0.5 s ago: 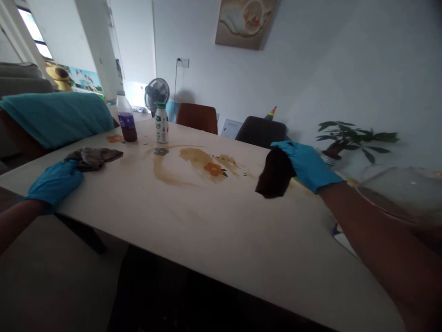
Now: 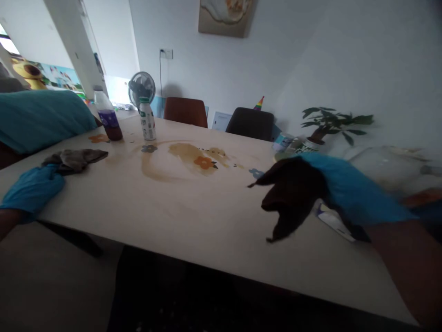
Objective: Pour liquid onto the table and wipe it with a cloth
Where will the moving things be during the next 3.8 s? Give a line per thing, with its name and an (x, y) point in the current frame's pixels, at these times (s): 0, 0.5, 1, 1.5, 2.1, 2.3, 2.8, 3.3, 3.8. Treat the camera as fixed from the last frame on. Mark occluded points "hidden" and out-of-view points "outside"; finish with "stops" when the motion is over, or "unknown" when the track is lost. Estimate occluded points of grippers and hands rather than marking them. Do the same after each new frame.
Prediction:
dark brown cloth: (269, 197) (277, 233) (204, 230) (108, 196) (125, 160) (132, 156) (140, 169) (207, 203) (201, 208)

